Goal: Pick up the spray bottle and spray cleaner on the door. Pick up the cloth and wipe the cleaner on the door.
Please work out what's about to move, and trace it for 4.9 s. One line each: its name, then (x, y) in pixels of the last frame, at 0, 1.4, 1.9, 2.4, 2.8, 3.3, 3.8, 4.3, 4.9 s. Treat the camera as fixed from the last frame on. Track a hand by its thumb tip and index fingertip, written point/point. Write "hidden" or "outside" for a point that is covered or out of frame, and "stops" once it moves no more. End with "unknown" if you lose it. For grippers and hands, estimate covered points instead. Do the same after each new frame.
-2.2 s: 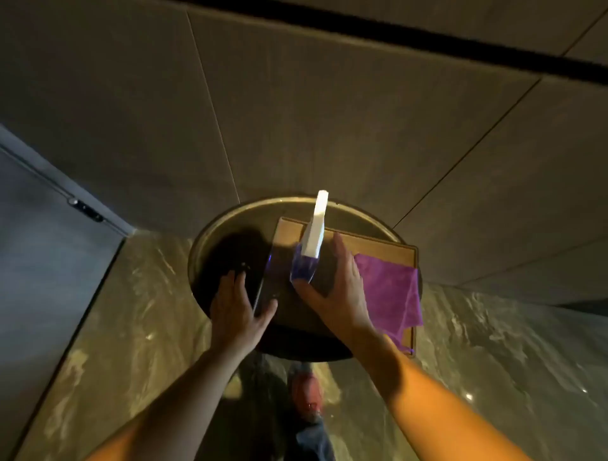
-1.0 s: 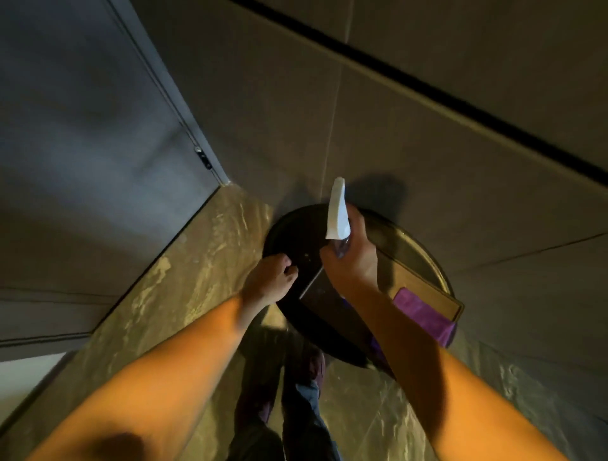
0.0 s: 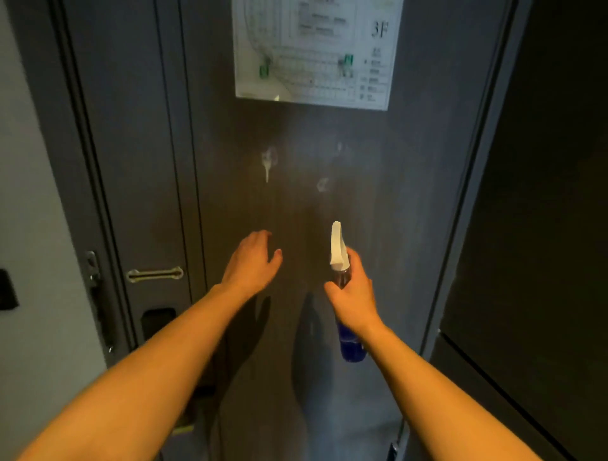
spray bottle with blue liquid and white trigger: (346, 297) (317, 238) (336, 249) (349, 210) (349, 215) (350, 248) (418, 419) outside outside
left hand: (277, 252)/(267, 240) (255, 195)/(229, 151) (256, 194)/(230, 151) (256, 195)/(231, 151) (257, 196)/(231, 153) (250, 202)/(235, 165) (323, 390)/(314, 359) outside outside
right hand: (328, 287)/(333, 247) (307, 222)/(307, 196) (322, 234)/(320, 213) (338, 195)/(337, 176) (336, 201)/(336, 182) (340, 231)/(345, 202) (397, 396)/(416, 357) outside outside

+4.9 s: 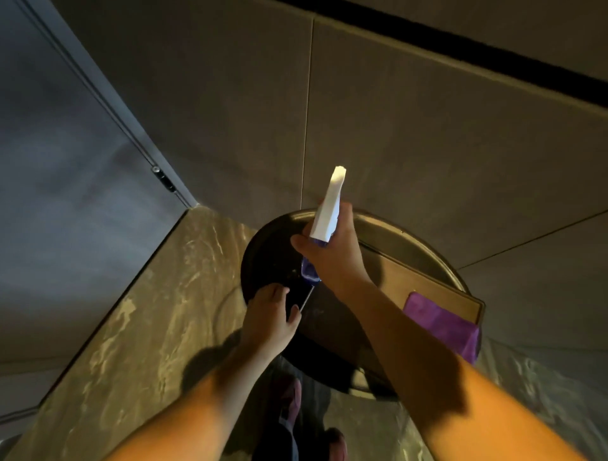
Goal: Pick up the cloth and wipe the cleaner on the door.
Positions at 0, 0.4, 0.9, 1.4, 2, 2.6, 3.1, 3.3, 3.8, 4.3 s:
spray bottle with blue liquid and white trigger: (320, 233) (306, 223) (303, 234) (303, 234) (303, 234) (303, 234) hidden hidden hidden hidden
purple cloth: (445, 325) (445, 325) (445, 325) (437, 354) (458, 366) hidden hidden hidden hidden hidden
left hand: (297, 305)/(288, 291) (297, 306)/(287, 291) (339, 316)/(339, 304) (424, 311)/(431, 298) (421, 331)/(427, 327) unknown
right hand: (295, 238)/(325, 202) (280, 228)/(308, 200) (380, 293)/(388, 276) (465, 328)/(467, 312) (484, 354)/(473, 344) unknown

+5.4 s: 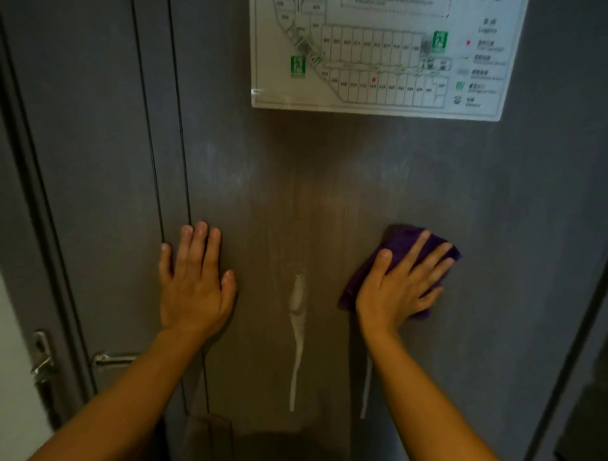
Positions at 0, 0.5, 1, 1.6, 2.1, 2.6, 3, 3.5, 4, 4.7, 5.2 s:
purple cloth: (399, 266) (309, 281) (317, 296) (425, 316) (425, 339) (357, 350) (292, 363) (311, 381) (371, 398) (352, 448) (293, 455)
left hand: (225, 267)/(204, 226) (222, 267)/(207, 228) (226, 293)/(205, 258) (233, 311)/(208, 280) (234, 312)/(209, 280) (236, 315)/(218, 284) (233, 317)/(223, 285) (232, 374)/(221, 347) (259, 419)/(240, 399) outside/(241, 446) outside/(230, 450)
right hand: (388, 252)/(427, 237) (276, 277)/(303, 241) (290, 312)/(286, 278) (396, 322)/(406, 287) (421, 336)/(449, 321) (344, 345)/(379, 333) (278, 355)/(303, 330) (293, 406)/(276, 386) (349, 408)/(343, 386) (340, 437)/(370, 421) (260, 449)/(279, 420)

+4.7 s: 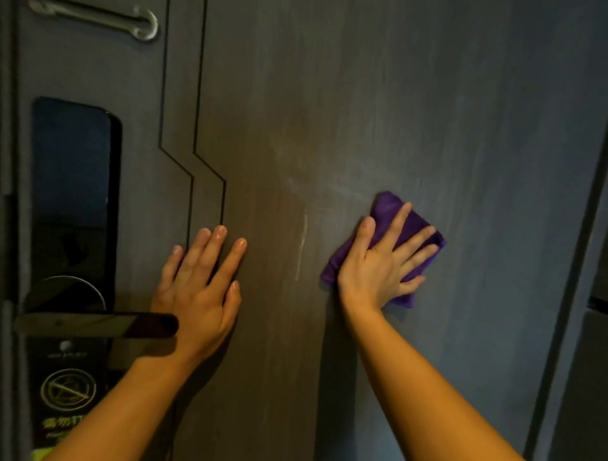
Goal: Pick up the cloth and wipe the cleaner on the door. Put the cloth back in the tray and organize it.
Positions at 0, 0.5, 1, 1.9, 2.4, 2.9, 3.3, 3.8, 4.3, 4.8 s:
purple cloth: (385, 247) (310, 233) (315, 270) (404, 297) (325, 234) (323, 308) (405, 398) hidden hidden hidden
left hand: (231, 277)/(233, 237) (218, 288)/(215, 242) (213, 291)/(198, 246) (213, 293)/(198, 246) (214, 292)/(199, 246) (232, 312)/(208, 267) (379, 366)/(409, 402) unknown
right hand: (372, 222)/(407, 210) (265, 223)/(296, 183) (286, 298)/(275, 260) (405, 269)/(433, 267) (292, 224)/(310, 186) (307, 328)/(303, 294) (399, 410)/(386, 371) unknown

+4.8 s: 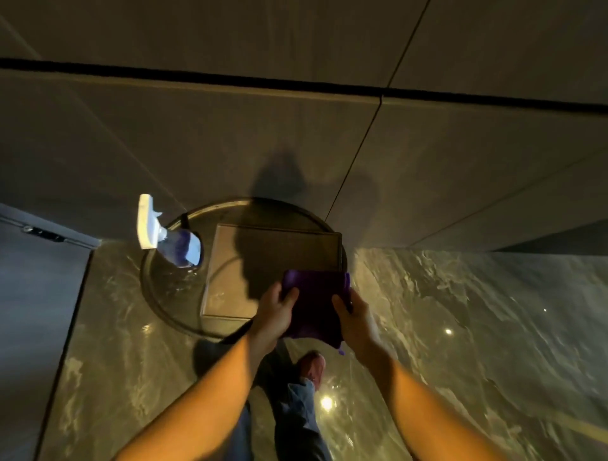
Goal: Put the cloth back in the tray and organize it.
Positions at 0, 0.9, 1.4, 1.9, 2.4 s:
purple cloth: (315, 304) (312, 276) (305, 274) (314, 276) (314, 276)
left hand: (301, 282)/(288, 281) (304, 278)/(297, 252) (272, 284)/(259, 260) (193, 274)/(156, 269) (200, 253)/(174, 244)
right hand: (336, 299)/(330, 289) (314, 278)/(330, 254) (302, 282)/(317, 254) (246, 279)/(266, 250) (246, 281)/(268, 251)

